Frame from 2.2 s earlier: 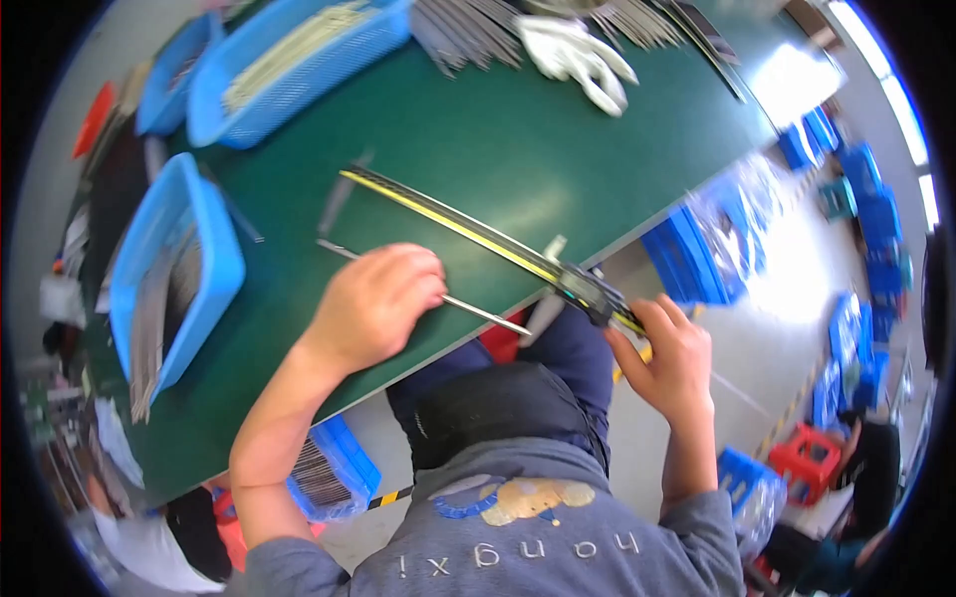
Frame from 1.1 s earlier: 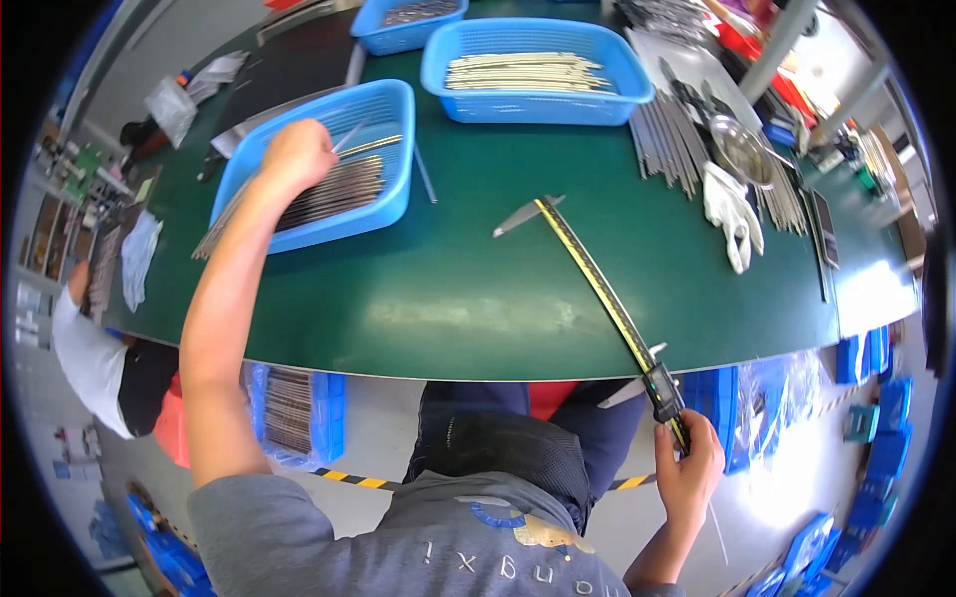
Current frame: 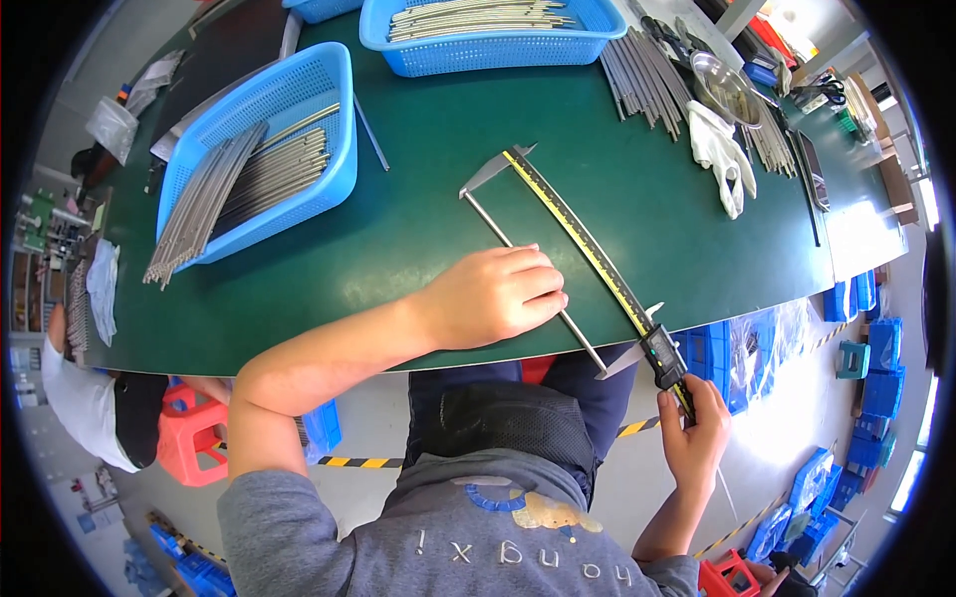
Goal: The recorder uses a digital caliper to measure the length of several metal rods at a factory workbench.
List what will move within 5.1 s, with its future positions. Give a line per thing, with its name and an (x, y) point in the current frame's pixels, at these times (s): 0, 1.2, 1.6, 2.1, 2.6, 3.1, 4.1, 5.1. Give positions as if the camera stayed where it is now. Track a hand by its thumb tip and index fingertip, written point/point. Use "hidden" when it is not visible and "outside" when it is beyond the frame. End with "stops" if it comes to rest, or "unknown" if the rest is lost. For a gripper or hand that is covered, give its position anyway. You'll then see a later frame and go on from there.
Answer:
digital caliper: (609, 272) (605, 277) (601, 283) (594, 298) (594, 299) (601, 278) (608, 269) (604, 277)
thin metal rod: hidden hidden hidden hidden hidden hidden (305, 82) (541, 289)
left hand: (539, 310)/(559, 301) (526, 291)/(552, 289) (523, 291)/(550, 290) (515, 291)/(548, 282) (510, 285)/(527, 275) (518, 16)/(518, 15) (304, 104)/(304, 90) (540, 317)/(553, 310)
right hand: (664, 395)/(683, 380) (664, 402)/(681, 382) (657, 402)/(679, 388) (639, 407)/(665, 387) (630, 403)/(660, 380) (651, 397)/(672, 382) (664, 392)/(684, 376) (660, 400)/(682, 382)

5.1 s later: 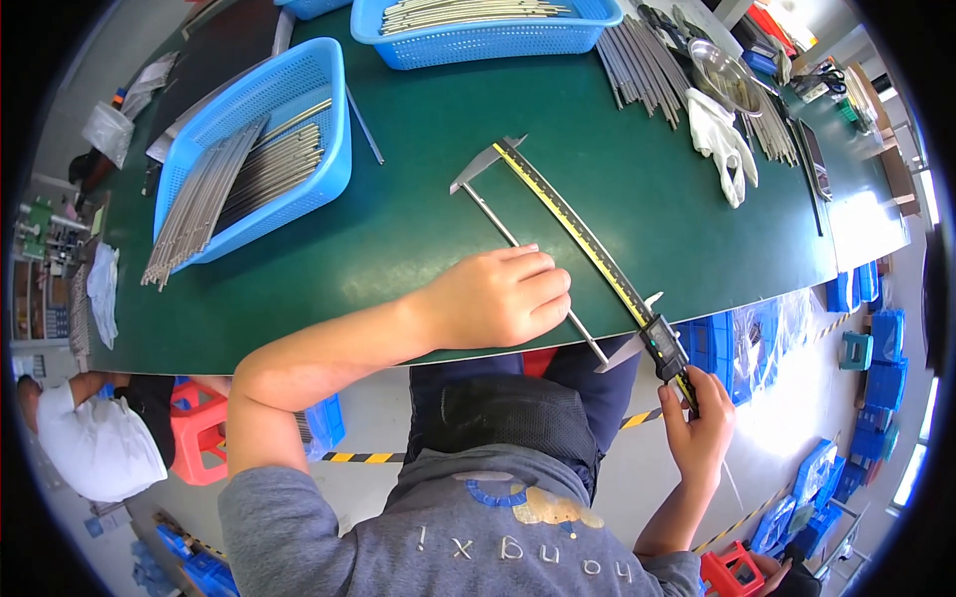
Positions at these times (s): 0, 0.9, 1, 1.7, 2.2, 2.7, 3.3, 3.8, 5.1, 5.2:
digital caliper: (605, 266) (598, 274) (592, 273) (580, 287) (579, 283) (583, 281) (640, 196) (658, 260) (670, 197) (655, 173)
thin metal rod: (541, 279) (536, 278) (532, 275) (527, 281) (528, 277) (541, 33) hidden hidden hidden hidden
left hand: (540, 307)/(554, 300) (525, 291)/(549, 288) (523, 289)/(547, 286) (510, 281)/(543, 278) (513, 275)/(540, 266) (518, 42)/(526, 34) outside/(424, 3) (431, 74)/(498, 105) (536, 92)/(643, 165) (517, 80)/(619, 147)
right hand: (663, 390)/(685, 372) (657, 396)/(679, 370) (658, 395)/(678, 370) (644, 393)/(669, 383) (636, 397)/(666, 375) (641, 388)/(666, 379) (681, 248)/(705, 242) (699, 323)/(732, 312) (658, 222)/(700, 209) (642, 192)/(684, 175)

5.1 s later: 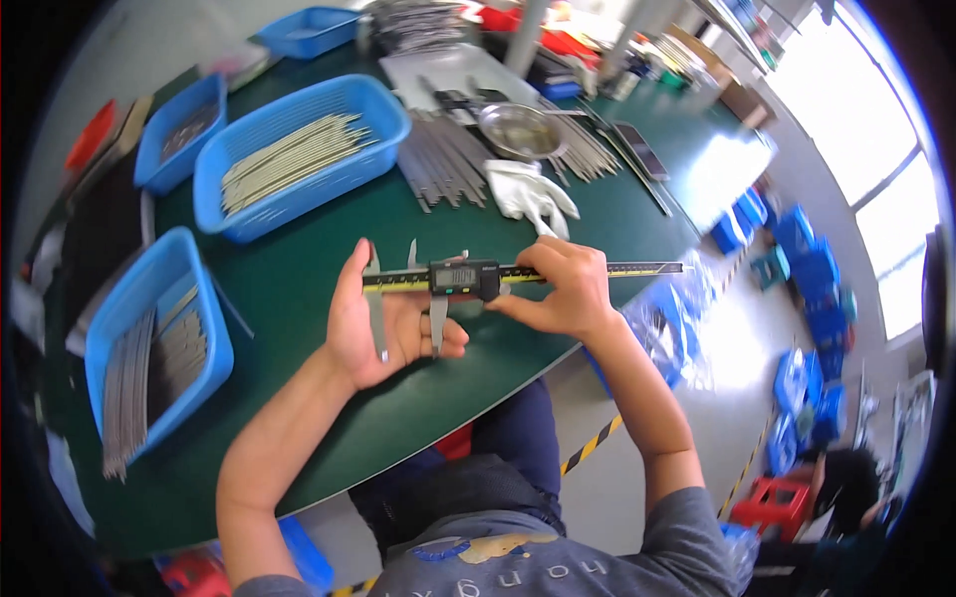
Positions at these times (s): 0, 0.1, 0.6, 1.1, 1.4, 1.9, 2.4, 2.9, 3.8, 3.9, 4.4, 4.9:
digital caliper: (500, 275) (479, 258) (468, 262) (468, 263) (472, 260) (461, 260) (495, 250) stops
white glove: (530, 194) (530, 194) (530, 194) (530, 194) (530, 194) (530, 194) (505, 178) (531, 141) (509, 378) (499, 370) (496, 373) (506, 408)
left hand: (355, 236)/(463, 262) (340, 228)/(441, 253) (342, 238)/(424, 259) (337, 241)/(385, 261) (339, 233)/(385, 249) (345, 245)/(344, 231) (356, 243)/(353, 232) (403, 258)/(407, 246) (454, 347)/(450, 341) (436, 315)/(431, 312) (483, 418)/(493, 402) (499, 453)/(498, 441)
right hand: (495, 303)/(528, 273) (473, 283)/(504, 251) (465, 277)/(507, 256) (460, 283)/(498, 255) (460, 280)/(491, 253) (452, 274)/(473, 257) (485, 184)/(495, 171) (594, 140)/(581, 146) (536, 431)/(526, 430) (516, 432)/(515, 431) (508, 417)/(526, 404) (512, 456)/(527, 448)

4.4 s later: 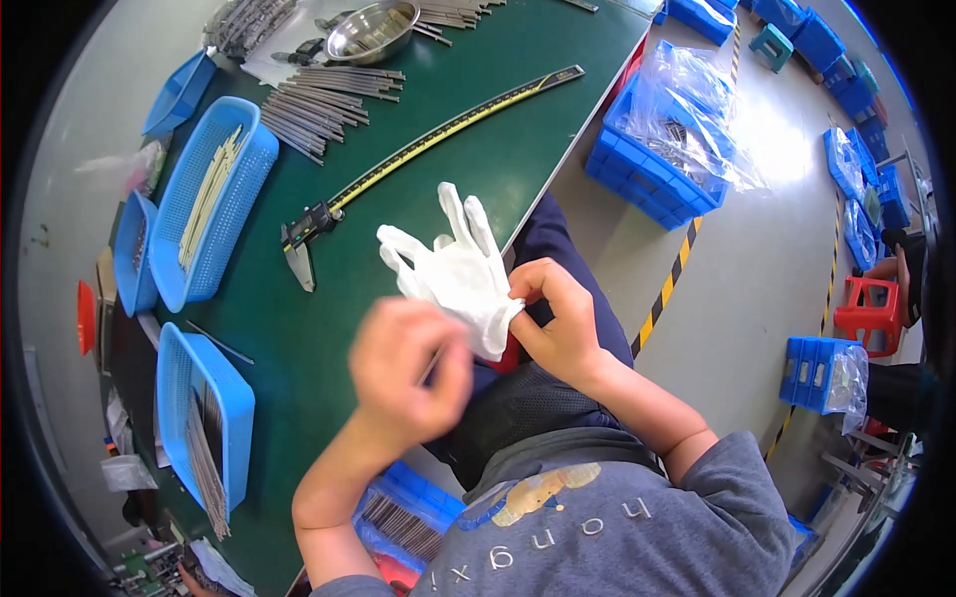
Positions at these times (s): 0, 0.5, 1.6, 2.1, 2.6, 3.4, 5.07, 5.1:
white glove: (456, 276) (500, 306) (514, 326) (528, 327) (516, 312) (495, 326) (485, 305) (483, 306)
left hand: (454, 335)/(447, 316) (517, 356)/(510, 344) (520, 355)/(510, 324) (525, 357)/(516, 347) (495, 343)/(509, 325) (464, 317)/(473, 280) (480, 253)/(482, 253) (483, 258)/(476, 253)
right hand: (509, 313)/(516, 292) (538, 352)/(553, 335) (531, 334)/(535, 332) (526, 315)/(530, 316) (498, 360)/(507, 346) (510, 331)/(512, 317) (491, 359)/(500, 349) (499, 346)/(508, 336)

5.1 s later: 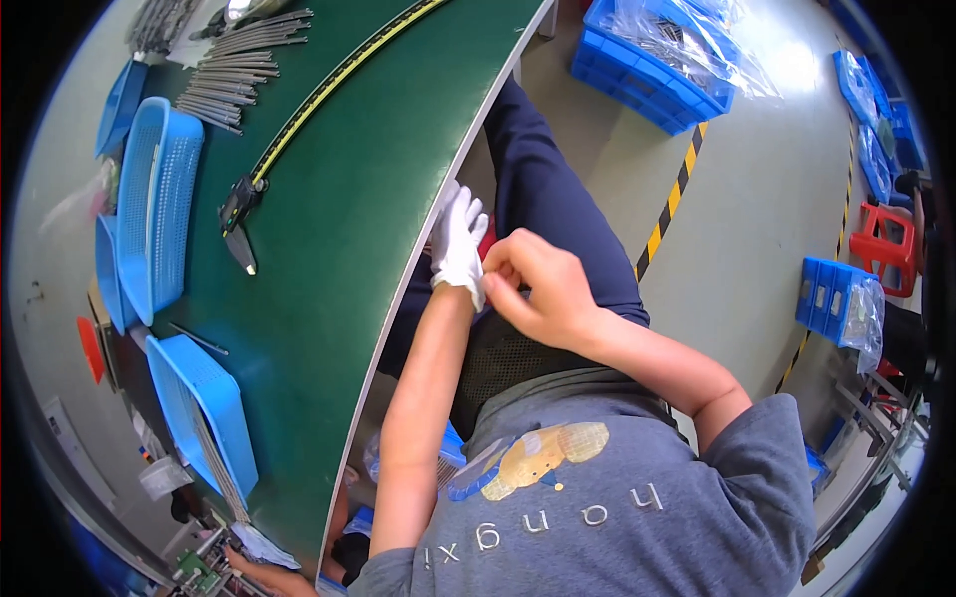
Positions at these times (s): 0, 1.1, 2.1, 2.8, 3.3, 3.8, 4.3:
white glove: (459, 243) (477, 229) (479, 223) (481, 243) (502, 237) (514, 239) (453, 266)
left hand: (457, 185)/(453, 179) (446, 191)/(487, 168) (457, 189)/(477, 167) (486, 202)/(480, 181) (446, 183)/(525, 145) (435, 198)/(532, 133) (350, 221)/(401, 120)
right hand: (479, 289)/(488, 277) (494, 280)/(505, 271) (489, 302)/(502, 290) (491, 301)/(500, 298) (535, 287)/(543, 278) (568, 311)/(569, 300) (571, 274)/(512, 231)

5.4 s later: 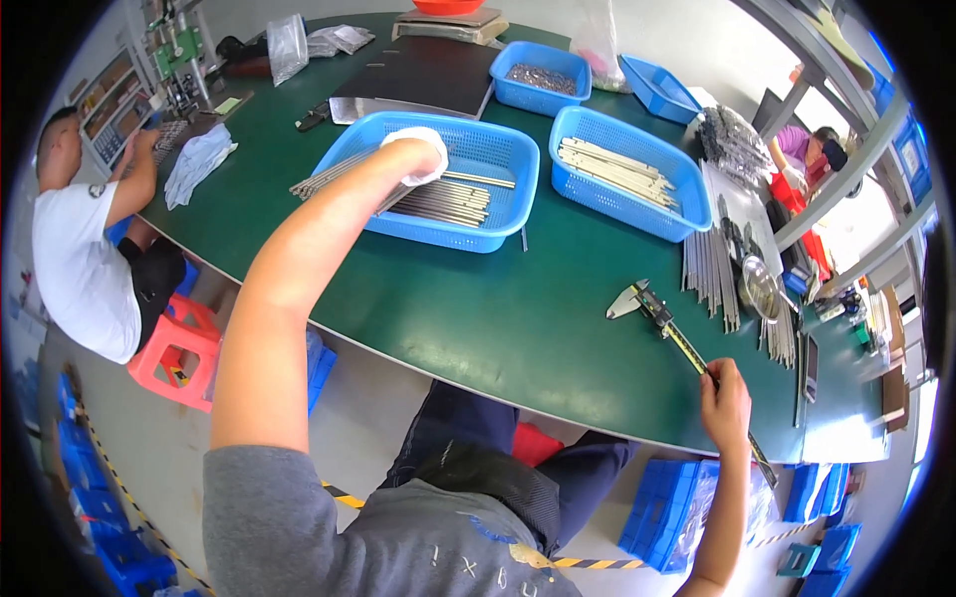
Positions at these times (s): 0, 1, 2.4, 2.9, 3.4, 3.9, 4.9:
digital caliper: (690, 352) (675, 459) (670, 458) (666, 453) (643, 441) (667, 443) (670, 398)
white glove: (418, 152) (573, 349) (568, 363) (571, 357) (558, 283) (563, 288) (576, 397)
thin metal rod: hidden (612, 351) (602, 372) (607, 356) (579, 287) (590, 327) (607, 401)
left hand: (430, 163)/(426, 159) (620, 376)/(607, 380) (612, 394)/(601, 400) (622, 368)/(619, 381) (606, 275)/(607, 281) (588, 293)/(613, 290) (600, 423)/(623, 421)
right hand: (704, 378)/(711, 372) (648, 467)/(672, 472) (627, 444)/(665, 478) (636, 457)/(672, 444) (631, 498)/(657, 499) (635, 496)/(653, 497) (668, 491)/(702, 456)

